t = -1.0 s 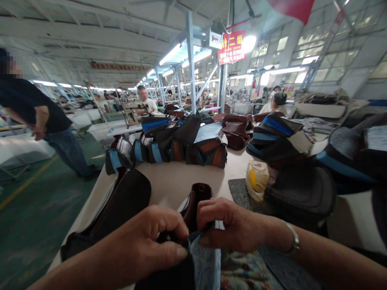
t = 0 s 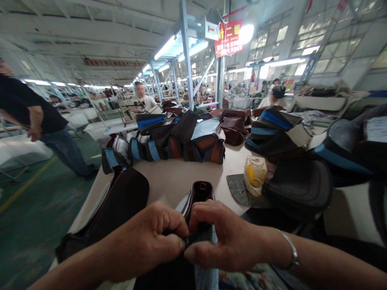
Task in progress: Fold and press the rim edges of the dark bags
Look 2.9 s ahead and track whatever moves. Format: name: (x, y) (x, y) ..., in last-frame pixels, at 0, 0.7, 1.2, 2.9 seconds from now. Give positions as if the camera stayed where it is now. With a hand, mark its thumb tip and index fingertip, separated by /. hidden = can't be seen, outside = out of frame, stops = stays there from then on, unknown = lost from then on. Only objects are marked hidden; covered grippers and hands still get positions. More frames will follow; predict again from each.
dark bag with light blue panel: (192, 242) (192, 242) (191, 240) (197, 221)
left hand: (177, 246)/(178, 255) (177, 245)/(180, 255) (177, 244)/(179, 252) (195, 252)/(172, 258)
right hand: (190, 257)/(196, 240) (199, 244)/(195, 247) (195, 241)/(193, 244) (197, 253)/(211, 252)

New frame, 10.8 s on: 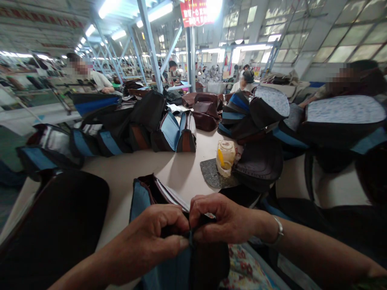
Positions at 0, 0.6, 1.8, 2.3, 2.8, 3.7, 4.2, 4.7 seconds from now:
dark bag with light blue panel: (175, 234) (175, 234) (174, 234) (171, 236) (176, 238) (138, 260) (146, 262) (158, 256)
left hand: (184, 244)/(183, 246) (185, 245)/(181, 246) (178, 241)/(179, 250) (195, 256)/(188, 271) (185, 247)/(183, 268) (133, 253)/(144, 242) (153, 254)/(148, 263) (154, 256)/(146, 266)
right hand: (196, 246)/(196, 235) (197, 249)/(195, 237) (201, 237)/(200, 240) (208, 280)/(201, 271) (203, 250)/(204, 252) outside/(165, 229) (153, 282)/(163, 246) (161, 263)/(166, 244)

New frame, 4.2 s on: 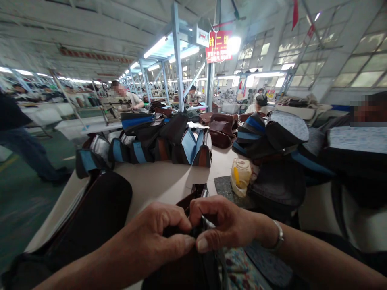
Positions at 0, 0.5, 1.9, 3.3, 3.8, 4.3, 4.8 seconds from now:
dark bag with light blue panel: (189, 246) (196, 245) (188, 250) (198, 222) (201, 219) (193, 217) (190, 208)
left hand: (192, 242)/(187, 250) (192, 245)/(185, 252) (193, 241)/(182, 268) (187, 269)/(169, 273) (177, 232)/(166, 241) (185, 186)/(190, 177) (198, 206)/(200, 205)
right hand: (199, 258)/(201, 235) (201, 247)/(201, 237) (210, 271)/(199, 263) (187, 270)/(207, 257) (213, 228)/(207, 228) (190, 215)/(195, 210) (226, 245)/(218, 220)

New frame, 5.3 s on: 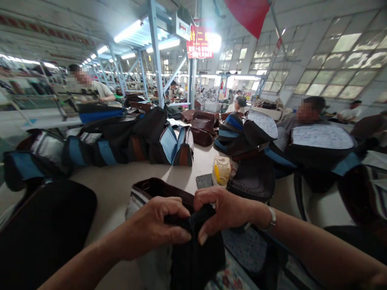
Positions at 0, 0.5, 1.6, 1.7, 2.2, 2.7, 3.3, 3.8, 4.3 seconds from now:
dark bag with light blue panel: (175, 230) (177, 244) (174, 241) (174, 243) (182, 246) (171, 232) (157, 239) (161, 240) (163, 243)
left hand: (189, 240)/(190, 234) (183, 260)/(186, 259) (193, 240)/(184, 261) (197, 249)/(188, 269) (191, 258)/(189, 275) (158, 228)/(147, 242) (163, 270)/(156, 282) (164, 267)/(157, 280) (162, 263)/outside
right hand: (201, 250)/(200, 219) (196, 264)/(195, 246) (204, 250)/(206, 258) (205, 256)/(212, 268) (209, 267)/(207, 264) (197, 268)/(192, 224) outside/(177, 250) (174, 271)/(178, 255) (186, 255)/(173, 260)

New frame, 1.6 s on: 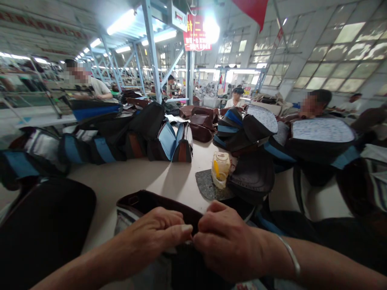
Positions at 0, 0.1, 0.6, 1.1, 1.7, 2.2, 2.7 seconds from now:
dark bag with light blue panel: (172, 238) (173, 239) (181, 242) (169, 230) (154, 236) (158, 238) (161, 241)
left hand: (192, 237)/(183, 258) (196, 245)/(187, 265) (190, 254)/(189, 271) (155, 225)/(144, 240) (161, 268)/(155, 280) (163, 265)/(156, 278) (160, 260)/(147, 289)
right hand: (204, 246)/(205, 254) (204, 253)/(212, 264) (209, 262)/(206, 259) (195, 266)/(191, 221) outside/(176, 248) (172, 269)/(177, 253) (185, 251)/(172, 257)

